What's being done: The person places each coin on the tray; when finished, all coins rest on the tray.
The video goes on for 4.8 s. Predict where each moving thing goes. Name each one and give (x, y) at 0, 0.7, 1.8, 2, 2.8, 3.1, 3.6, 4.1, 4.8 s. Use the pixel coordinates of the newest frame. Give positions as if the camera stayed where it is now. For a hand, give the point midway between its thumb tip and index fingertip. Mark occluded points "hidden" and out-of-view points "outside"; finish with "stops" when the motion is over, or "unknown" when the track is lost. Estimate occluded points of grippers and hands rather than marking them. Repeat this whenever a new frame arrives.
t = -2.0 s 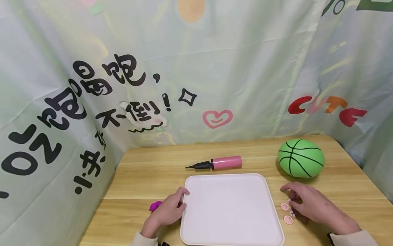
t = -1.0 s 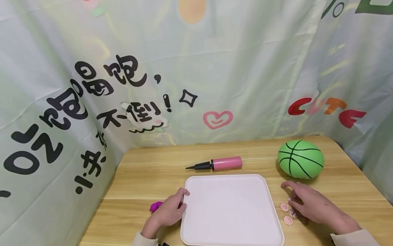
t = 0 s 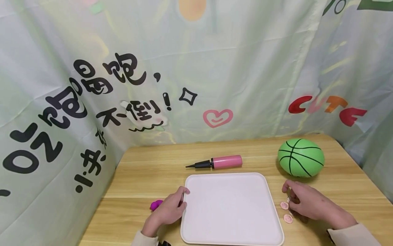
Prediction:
silver coin: (289, 199) (289, 198) (277, 190) (271, 192) (227, 186) (217, 186) (208, 190) (207, 192) (206, 192)
right hand: (291, 200) (291, 199) (281, 192) (274, 191) (230, 186) (219, 185) (210, 188) (210, 188) (217, 182)

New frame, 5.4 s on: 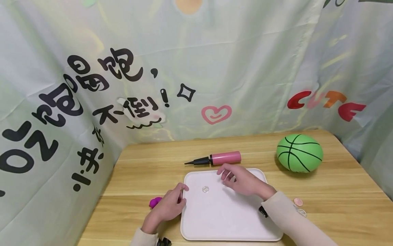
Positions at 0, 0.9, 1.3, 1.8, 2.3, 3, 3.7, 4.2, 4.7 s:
right hand: (224, 180) (250, 176) (256, 175) (262, 178) (270, 187) (278, 199) (282, 199) stops

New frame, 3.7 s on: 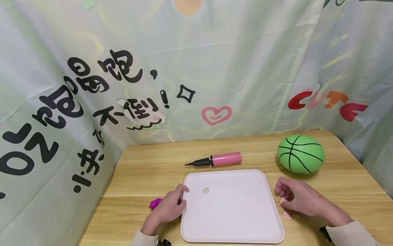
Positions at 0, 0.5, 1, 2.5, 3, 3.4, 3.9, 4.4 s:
right hand: (283, 200) (285, 199) (286, 199) (285, 197) (278, 194) (267, 191) (254, 187) (240, 186)

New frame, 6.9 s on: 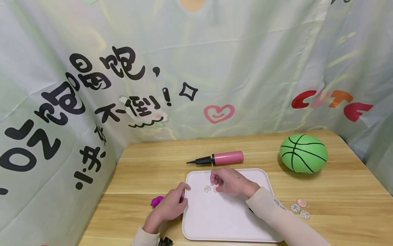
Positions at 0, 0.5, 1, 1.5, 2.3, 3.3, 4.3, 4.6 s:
right hand: (217, 188) (218, 184) (231, 178) (244, 178) (263, 181) (284, 186) (296, 196) (298, 199)

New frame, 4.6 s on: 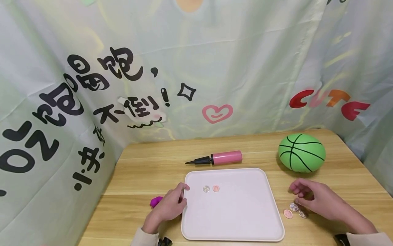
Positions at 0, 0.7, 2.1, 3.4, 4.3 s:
pink coin: (300, 202) (300, 202) (300, 201) (280, 188) (255, 188)
right hand: (297, 198) (299, 201) (302, 204) (282, 191) (257, 190)

